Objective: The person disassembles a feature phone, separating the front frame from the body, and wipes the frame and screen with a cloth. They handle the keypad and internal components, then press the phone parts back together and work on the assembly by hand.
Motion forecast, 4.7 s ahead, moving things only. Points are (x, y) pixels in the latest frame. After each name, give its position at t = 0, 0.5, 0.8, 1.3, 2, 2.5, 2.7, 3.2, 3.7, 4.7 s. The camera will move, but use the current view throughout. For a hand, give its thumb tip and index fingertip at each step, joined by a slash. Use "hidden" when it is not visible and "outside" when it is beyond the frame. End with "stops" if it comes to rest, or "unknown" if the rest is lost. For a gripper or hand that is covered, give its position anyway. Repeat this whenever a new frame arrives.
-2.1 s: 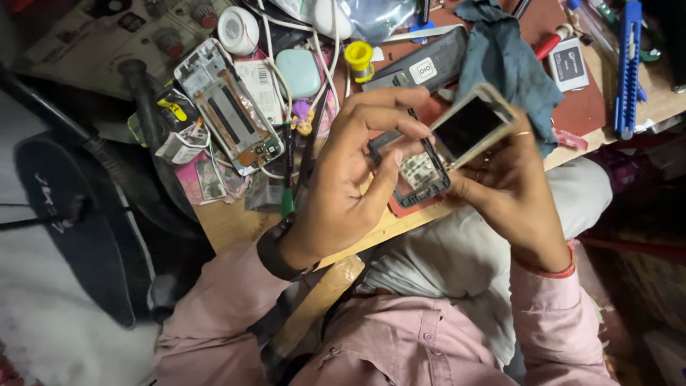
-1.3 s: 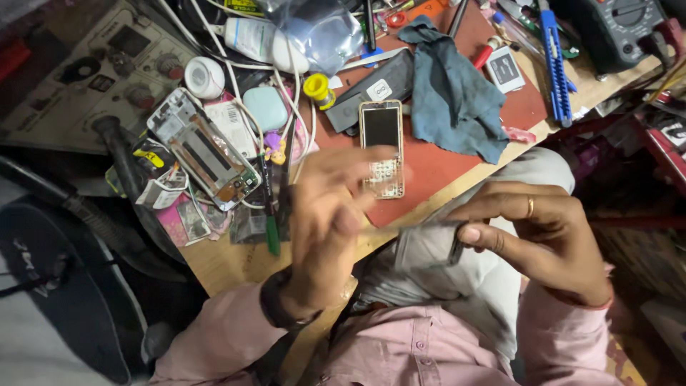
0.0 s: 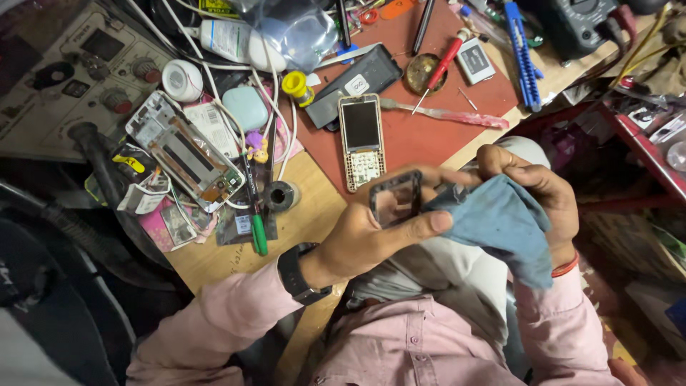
black phone front frame: (397, 202) (389, 222) (388, 213) (390, 216) (378, 214) (362, 206) (352, 212) (353, 208) (354, 200) (352, 207)
blue-grey cloth: (498, 223) (469, 255) (458, 238) (508, 245) (384, 238) (384, 224) (376, 236) (374, 218) (373, 216) (376, 244)
left hand: (444, 224)/(448, 197) (445, 238)/(427, 231) (438, 223)/(430, 228) (361, 171)/(415, 208) (344, 186)/(401, 222) (324, 189)/(392, 199) (300, 198)/(382, 205) (318, 175)/(386, 206) (328, 167)/(384, 197) (315, 161)/(382, 197)
right hand: (517, 168)/(505, 187) (499, 238)/(447, 219) (480, 242)/(467, 234) (497, 269)/(506, 257) (386, 264)/(384, 249) (395, 249)/(388, 224) (389, 272)/(382, 242) (389, 265)/(370, 235) (395, 253)/(372, 228) (388, 285)/(373, 263)

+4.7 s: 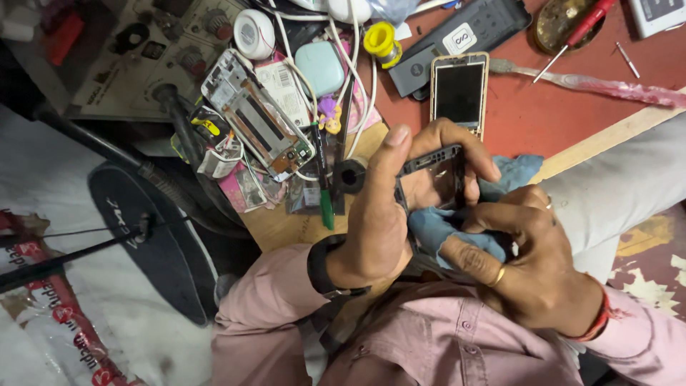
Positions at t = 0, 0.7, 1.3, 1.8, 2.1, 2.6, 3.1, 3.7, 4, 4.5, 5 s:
black phone front frame: (432, 186) (419, 184) (415, 160) (406, 164) (407, 170) (416, 181) (414, 173) (416, 189) (413, 187) (414, 185) (462, 179)
blue-grey cloth: (456, 231) (468, 212) (424, 186) (431, 177) (437, 192) (430, 228) (418, 206) (445, 221) (442, 217) (492, 281) (508, 258)
left hand: (393, 125)/(473, 177) (368, 126)/(456, 176) (360, 127)/(456, 152) (362, 131)/(453, 146) (356, 128)/(446, 144) (375, 139)/(453, 171) (364, 130)/(432, 169) (370, 143)/(439, 194) (364, 143)/(440, 187) (368, 148)/(421, 179) (411, 156)/(499, 117)
right hand: (459, 270)/(446, 247) (455, 237)/(457, 228) (429, 231)/(420, 200) (437, 220)/(432, 183) (447, 240)/(433, 203) (438, 272)/(421, 239) (440, 254)/(408, 217) (456, 265)/(432, 224) (445, 240)/(427, 208) (500, 258)/(493, 222) (503, 235)/(503, 230)

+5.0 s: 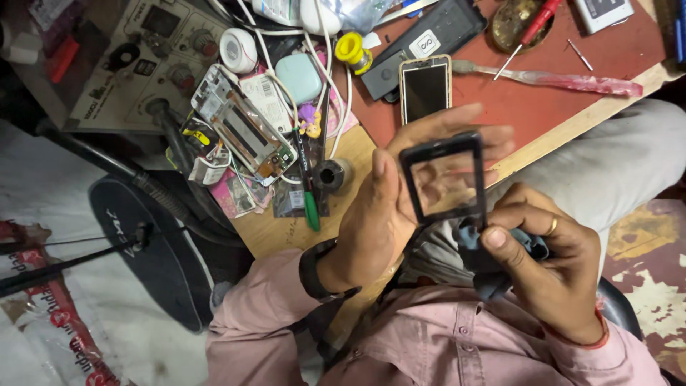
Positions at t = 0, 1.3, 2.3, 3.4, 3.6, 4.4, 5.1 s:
black phone front frame: (445, 180) (421, 179) (428, 193) (435, 210) (438, 209) (451, 229) (458, 232)
blue-grey cloth: (493, 255) (477, 203) (476, 234) (456, 243) (455, 233) (482, 249) (490, 258)
left hand: (375, 151)/(466, 116) (363, 151)/(455, 143) (368, 150)/(470, 151) (382, 177)/(487, 179) (382, 178)/(485, 177) (430, 181)/(490, 188) (444, 188)/(493, 205)
right hand: (487, 232)/(486, 228) (439, 246)/(419, 185) (502, 218)/(472, 198) (480, 239)/(460, 239) (481, 235)/(467, 224) (490, 214)/(467, 189) (495, 223)/(463, 194)

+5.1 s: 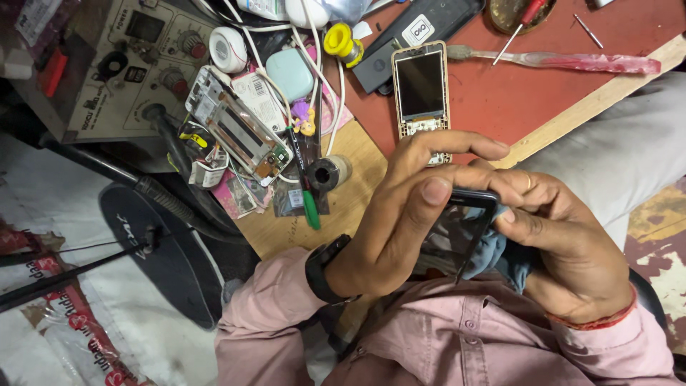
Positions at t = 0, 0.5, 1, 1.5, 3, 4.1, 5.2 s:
black phone front frame: (456, 228) (452, 226) (438, 213) (437, 210) (466, 225) (463, 232) (462, 231)
blue-grey cloth: (496, 252) (489, 244) (491, 225) (497, 211) (533, 210) (499, 225) (497, 228)
left hand: (437, 184)/(495, 198) (429, 177)/(492, 195) (397, 158)/(490, 167) (406, 165)/(489, 161) (449, 181)/(494, 179) (444, 182)/(483, 187) (446, 187)/(489, 201)
right hand: (501, 215)/(467, 184) (500, 220)/(490, 197) (505, 215)/(496, 209) (517, 212)/(529, 206) (551, 204)/(526, 206) (510, 219)/(484, 202) (505, 217)/(480, 195)

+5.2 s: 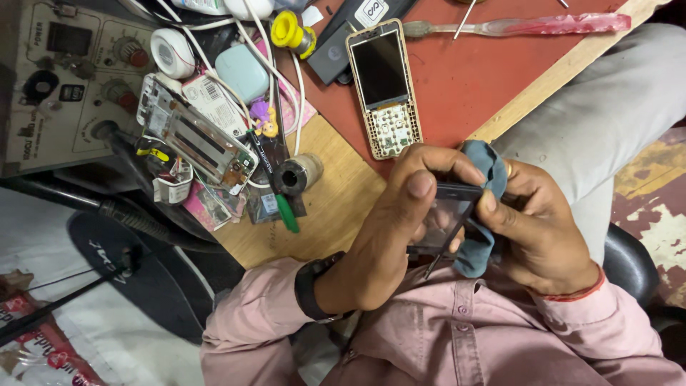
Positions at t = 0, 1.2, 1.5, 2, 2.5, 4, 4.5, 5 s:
black phone front frame: (441, 220) (449, 215) (449, 213) (450, 212) (446, 218) (451, 237) (452, 246) (449, 241)
blue-grey cloth: (480, 209) (473, 231) (472, 230) (472, 230) (467, 238) (485, 234) stops
left hand: (417, 175)/(466, 184) (425, 178)/(465, 167) (424, 177)/(467, 172) (420, 168)/(467, 173) (426, 171)/(471, 186) (425, 182)/(478, 196) (429, 189)/(478, 192) (425, 192)/(474, 189)
right hand: (487, 197)/(460, 177) (494, 196)/(448, 181) (494, 194)/(450, 189) (496, 195)/(460, 208) (489, 202)/(452, 216) (495, 221)/(465, 200) (505, 230)/(467, 189) (488, 223)/(468, 220)

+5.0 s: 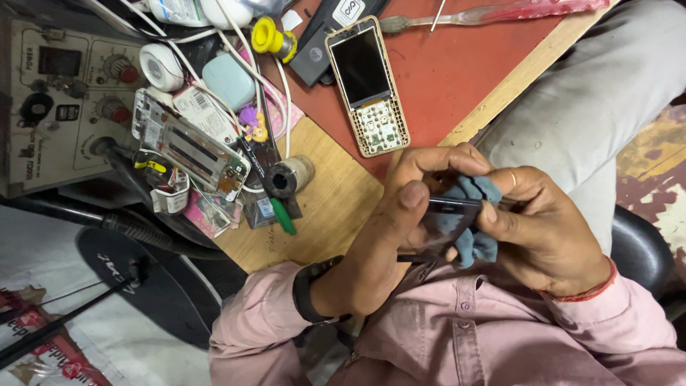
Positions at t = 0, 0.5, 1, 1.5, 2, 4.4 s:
black phone front frame: (438, 231) (441, 238) (440, 222) (439, 223) (439, 220) (324, 172)
blue-grey cloth: (476, 220) (470, 219) (445, 229) (443, 226) (439, 228) hidden
left hand: (409, 184)/(463, 177) (404, 183)/(459, 171) (414, 187)/(467, 174) (405, 168)/(472, 184) (408, 173)/(473, 193) (243, 169)/(319, 116)
right hand: (483, 210)/(463, 208) (496, 231)/(461, 235) (477, 208)/(449, 241) (476, 212)/(456, 232) (484, 216)/(459, 248) (518, 61)/outside

